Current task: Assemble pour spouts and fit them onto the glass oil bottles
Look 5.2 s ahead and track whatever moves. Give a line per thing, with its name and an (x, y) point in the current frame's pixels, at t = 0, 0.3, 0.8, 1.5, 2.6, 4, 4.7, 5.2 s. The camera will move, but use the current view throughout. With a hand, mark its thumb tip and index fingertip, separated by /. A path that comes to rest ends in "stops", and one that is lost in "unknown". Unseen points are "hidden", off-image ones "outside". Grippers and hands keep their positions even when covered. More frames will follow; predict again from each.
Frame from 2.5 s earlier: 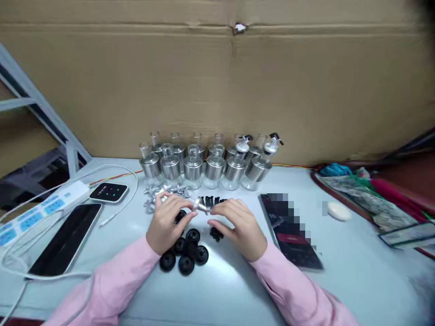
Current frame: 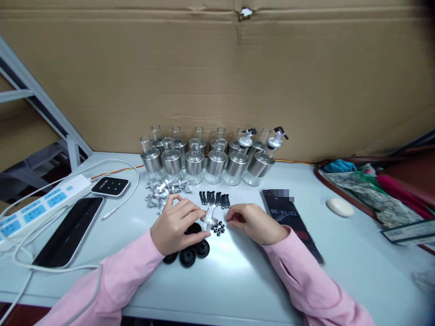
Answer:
silver pour spout body: (209, 218) (209, 219) (209, 217) (209, 217) (209, 221) (224, 212) (225, 217) (227, 218)
small black spout cap: (226, 222) (225, 222) (227, 215) (222, 204) (221, 210) (230, 200) hidden hidden
black ribbed round stopper: hidden hidden hidden hidden hidden (198, 206) (208, 211) (208, 212)
left hand: (210, 229)/(205, 216) (210, 229)/(206, 217) (210, 228)/(206, 217) (208, 227)/(207, 215) (204, 228)/(208, 217) (192, 208)/(197, 209) (194, 214)/(205, 211) (192, 214)/(206, 217)
right hand: (232, 221)/(227, 223) (226, 222)/(226, 227) (232, 216)/(223, 217) (224, 202)/(222, 196) (222, 208)/(209, 209) (230, 197)/(218, 202) (229, 200)/(221, 205) (229, 200)/(222, 207)

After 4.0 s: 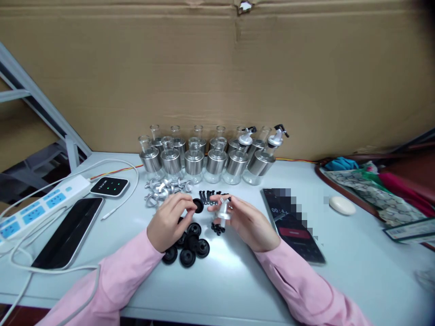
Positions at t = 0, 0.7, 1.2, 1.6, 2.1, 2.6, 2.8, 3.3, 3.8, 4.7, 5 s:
silver pour spout body: (224, 212) (224, 217) (227, 218) (226, 217) (220, 201) (215, 205) (215, 206) (213, 211) (215, 214) (208, 213) (206, 215)
small black spout cap: (230, 199) hidden hidden (230, 201) (231, 196) (228, 199) (228, 200) (227, 203) (225, 207) hidden hidden
black ribbed round stopper: (197, 206) (207, 211) (207, 212) (205, 211) (204, 211) (205, 211) (204, 212) (206, 217) (206, 222) (202, 218) (202, 220)
left hand: (191, 208)/(196, 209) (194, 215)/(205, 211) (191, 214)/(205, 217) (200, 216)/(203, 215) (198, 217)/(200, 214) (200, 218)/(200, 214) (200, 218)/(200, 214) (203, 226)/(202, 218) (206, 232)/(214, 211) (201, 227)/(208, 206) (205, 229)/(205, 216)
right hand: (229, 196)/(217, 201) (229, 200)/(220, 205) (229, 200)/(221, 207) (230, 198)/(222, 205) (233, 195)/(225, 193) (229, 199)/(222, 196) (230, 199)/(223, 196) (228, 201)/(220, 201) (226, 206)/(218, 205) (215, 208)/(213, 205) (207, 223)/(203, 213)

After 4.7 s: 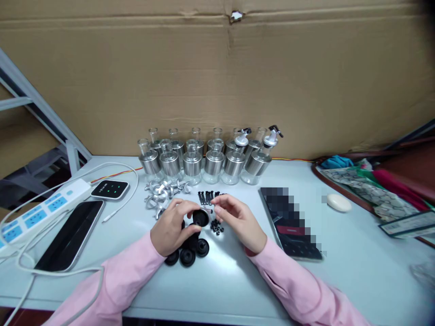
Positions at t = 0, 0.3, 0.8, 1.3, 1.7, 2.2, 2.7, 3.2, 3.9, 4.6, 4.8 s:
silver pour spout body: (207, 213) (205, 215) (202, 212) (201, 215) (202, 219) (204, 212) (197, 214) (194, 215) stops
small black spout cap: hidden hidden hidden hidden hidden hidden (195, 198) (197, 201) (200, 206) (199, 209) (198, 209)
black ribbed round stopper: (200, 217) (201, 219) (203, 222) (203, 226) (203, 228) (204, 222) (195, 222) (189, 221) hidden hidden hidden
black spout lever: hidden hidden hidden hidden hidden hidden (224, 203) (229, 204) (235, 205) stops
left hand: (200, 226)/(206, 206) (204, 228)/(204, 215) (198, 229)/(198, 223) (197, 231)/(195, 226) (197, 233)/(192, 232) (200, 226)/(202, 216) (196, 223)/(199, 214) (189, 223)/(196, 217) (184, 226)/(192, 225) (196, 218)/(201, 207) (197, 218)/(201, 209)
right hand: (213, 208)/(211, 205) (206, 223)/(202, 213) (208, 232)/(204, 214) (210, 234)/(204, 220) (210, 237)/(208, 226) (211, 228)/(208, 215) (226, 205)/(222, 204) (230, 209)/(224, 206) (238, 209)/(238, 208) (246, 212)/(237, 207) (245, 212)/(237, 209)

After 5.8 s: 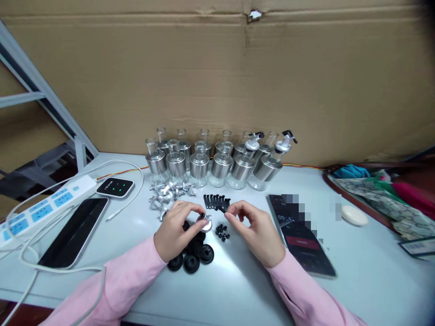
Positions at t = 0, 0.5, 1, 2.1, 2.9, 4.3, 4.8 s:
silver pour spout body: (205, 223) (209, 230) (210, 233) (221, 226) (224, 225) (228, 229) (229, 234)
black ribbed round stopper: hidden hidden hidden (231, 228) (233, 226) (236, 231) (238, 235)
black spout lever: (224, 211) (215, 213) (210, 217) (211, 222) (210, 225) (216, 225) (219, 228)
left hand: (205, 219)/(205, 215) (207, 221)/(206, 217) (209, 222)/(206, 220) (208, 226)/(203, 229) (209, 230)/(209, 224) (212, 232)/(215, 223) (215, 240)/(223, 234)
right hand: (228, 212)/(228, 217) (223, 219)/(217, 216) (224, 219)/(215, 220) (221, 227)/(212, 222) (218, 228)/(216, 209) (212, 235)/(217, 208) (215, 240)/(223, 214)

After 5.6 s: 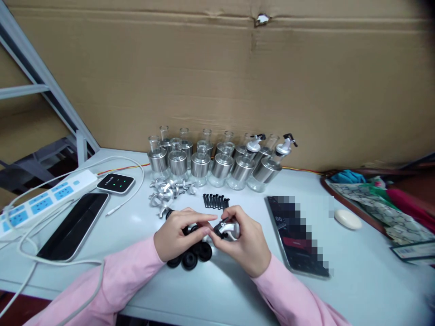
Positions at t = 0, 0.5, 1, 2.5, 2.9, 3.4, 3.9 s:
silver pour spout body: (230, 228) (232, 172) hidden (222, 154) (219, 159) (217, 165) (214, 168)
black ribbed round stopper: hidden hidden hidden (217, 164) (213, 170) (212, 175) (210, 178)
black spout lever: (222, 224) hidden hidden hidden (228, 145) (228, 151) (225, 152)
glass oil bottle with steel sleeve: (222, 167) (222, 167) (222, 165) (200, 230) stops
left hand: (209, 227)/(219, 220) (200, 217)/(212, 215) (196, 213)/(209, 210) (195, 249)/(215, 237) (197, 248)/(214, 239) (198, 240)/(213, 238) (200, 241)/(213, 240)
right hand: (215, 227)/(223, 222) (219, 174)/(228, 154) (230, 151)/(227, 151) (227, 150)/(230, 158) (222, 159)/(228, 149) (219, 163)/(221, 157) (214, 169)/(211, 166)

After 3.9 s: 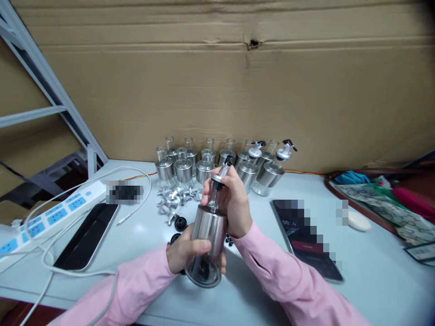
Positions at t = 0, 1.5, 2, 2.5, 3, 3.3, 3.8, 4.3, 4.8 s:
silver pour spout body: (220, 175) (216, 175) (217, 179) (220, 180) (210, 171) (250, 144) (232, 154) (233, 151) (233, 151)
black ribbed round stopper: (217, 185) (216, 186) (217, 189) (220, 191) (210, 183) (243, 156) (231, 161) stops
black spout lever: (229, 160) (221, 164) (220, 162) (222, 171) (211, 157) (262, 126) (234, 147) (236, 142) (236, 142)
glass oil bottle with steel sleeve: (208, 235) (208, 235) (209, 237) (211, 241) (204, 237) (221, 188) (225, 175) stops
left hand: (211, 245)/(223, 245) (210, 242)/(221, 245) (210, 243)/(223, 250) (213, 249)/(225, 251) (201, 245)/(226, 239) (178, 209)/(183, 197) (157, 185)/(154, 172) (151, 178)/(155, 169) (168, 187)/(166, 176)
right hand: (220, 176)/(217, 173) (219, 170)/(223, 157) (219, 169)/(216, 156) (224, 164)/(223, 168) (205, 198)/(209, 163) (237, 166)/(251, 124) (230, 166)/(232, 141) (225, 172)/(230, 162) (235, 194)/(230, 187)

